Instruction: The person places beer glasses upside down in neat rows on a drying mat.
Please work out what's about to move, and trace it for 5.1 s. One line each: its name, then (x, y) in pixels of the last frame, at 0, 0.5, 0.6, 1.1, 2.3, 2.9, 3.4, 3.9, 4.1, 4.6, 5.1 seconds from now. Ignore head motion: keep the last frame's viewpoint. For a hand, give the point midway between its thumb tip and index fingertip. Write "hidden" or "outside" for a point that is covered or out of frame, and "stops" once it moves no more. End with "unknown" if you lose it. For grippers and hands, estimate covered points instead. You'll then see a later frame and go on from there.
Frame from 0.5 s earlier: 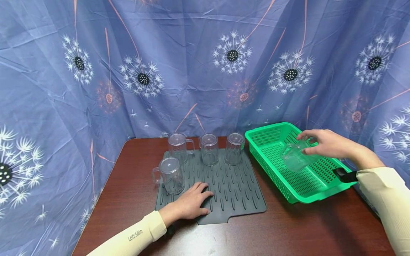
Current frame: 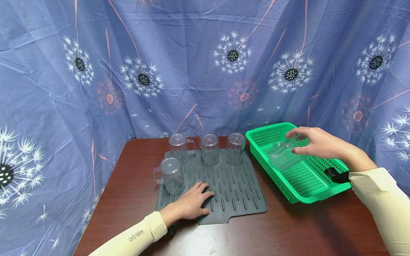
clear beer glass with handle: (286, 154) (277, 154) (275, 154) (267, 157) (248, 167) (239, 174) (234, 178) (230, 180) (228, 180) (224, 179) (221, 177)
left hand: (216, 203) (217, 203) (217, 203) (217, 203) (218, 202) (218, 193) (221, 182) (221, 179) (220, 178) (217, 173) (219, 170)
right hand: (292, 145) (285, 143) (284, 143) (278, 146) (264, 158) (255, 166) (250, 170) (243, 172) (242, 172) (238, 172) (237, 174)

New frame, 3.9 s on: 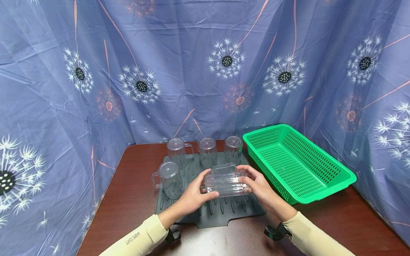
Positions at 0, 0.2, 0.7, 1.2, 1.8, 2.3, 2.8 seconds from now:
clear beer glass with handle: (227, 181) (225, 182) (221, 181) (218, 179) (215, 179) (211, 180) (210, 179)
left hand: (218, 180) (217, 180) (214, 175) (216, 172) (218, 169) stops

